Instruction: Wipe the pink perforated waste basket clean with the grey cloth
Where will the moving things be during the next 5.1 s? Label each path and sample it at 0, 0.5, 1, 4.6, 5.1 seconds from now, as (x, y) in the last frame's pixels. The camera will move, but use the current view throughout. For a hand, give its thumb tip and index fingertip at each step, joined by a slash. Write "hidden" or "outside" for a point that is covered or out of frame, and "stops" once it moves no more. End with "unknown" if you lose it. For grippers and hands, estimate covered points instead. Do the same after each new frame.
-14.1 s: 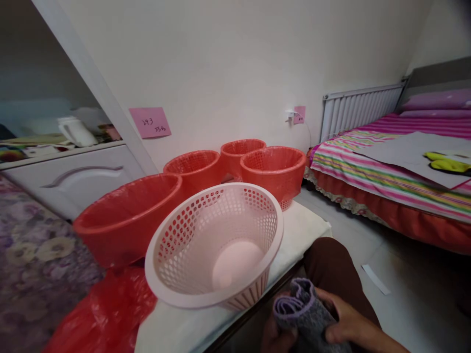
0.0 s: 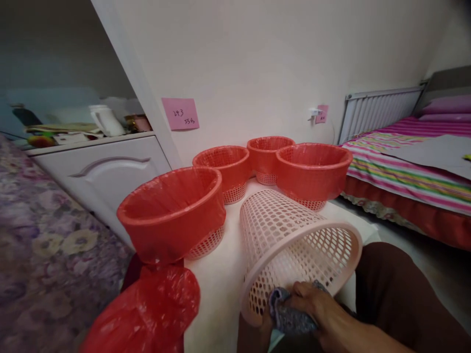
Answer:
pink perforated waste basket: (292, 251) (298, 257) (301, 254) (301, 248) (296, 250)
grey cloth with purple trim: hidden hidden hidden (286, 255) (303, 286)
left hand: (266, 299)/(259, 283) (253, 299)/(245, 282) (267, 301)/(252, 282) (275, 295)/(262, 277) (259, 296)/(258, 288)

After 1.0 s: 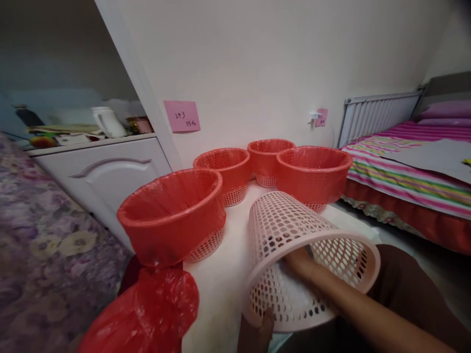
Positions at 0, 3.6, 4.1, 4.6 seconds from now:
grey cloth with purple trim: hidden (286, 258) (304, 289) (298, 287)
left hand: (266, 304)/(252, 285) (275, 298)/(262, 280) (259, 299)/(257, 291) (266, 309)/(255, 295)
right hand: (283, 259)/(271, 246) (295, 268)/(275, 253) (313, 296)/(293, 290) (269, 232)/(260, 226)

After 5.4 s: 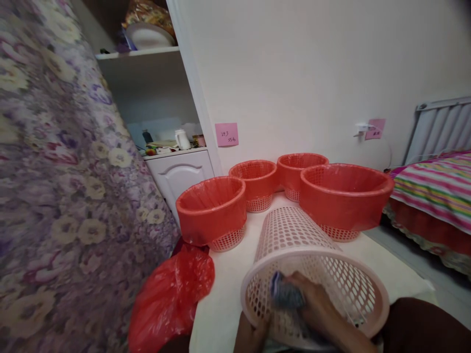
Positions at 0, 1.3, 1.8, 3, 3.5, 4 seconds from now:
grey cloth with purple trim: (288, 295) hidden (305, 271) (305, 275) (301, 303) hidden
left hand: (268, 310)/(266, 291) (260, 307)/(256, 294) (271, 310)/(269, 298) (270, 312)/(267, 293) unknown
right hand: (297, 302)/(279, 286) (298, 256)/(287, 245) (292, 271)/(280, 256) (293, 273)/(281, 260) (313, 318)/(288, 294) unknown

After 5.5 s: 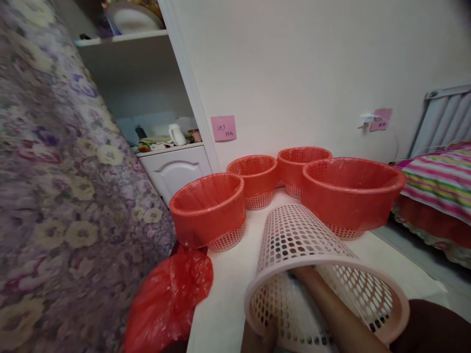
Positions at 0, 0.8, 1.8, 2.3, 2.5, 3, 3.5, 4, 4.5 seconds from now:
pink perforated waste basket: (313, 275) (316, 276) (313, 274) (319, 273) (317, 273) (314, 277) (321, 282) (317, 279) (328, 278)
grey cloth with purple trim: hidden hidden (296, 297) (299, 281) (299, 276) (302, 292) (298, 319) (293, 351) hidden
left hand: (271, 314)/(260, 291) (269, 304)/(265, 287) (270, 307)/(264, 284) (278, 313)/(277, 298) (278, 312)/(275, 292) (268, 306)/(265, 287) (277, 314)/(271, 290) (273, 310)/(268, 287) (285, 321)/(284, 303)
right hand: (282, 250)/(274, 239) (302, 259)/(291, 247) (303, 302)/(284, 284) (294, 250)/(286, 238) (306, 286)/(287, 262) (311, 301)/(291, 281) (295, 254)/(288, 246) outside/(286, 337) (300, 250)/(289, 239)

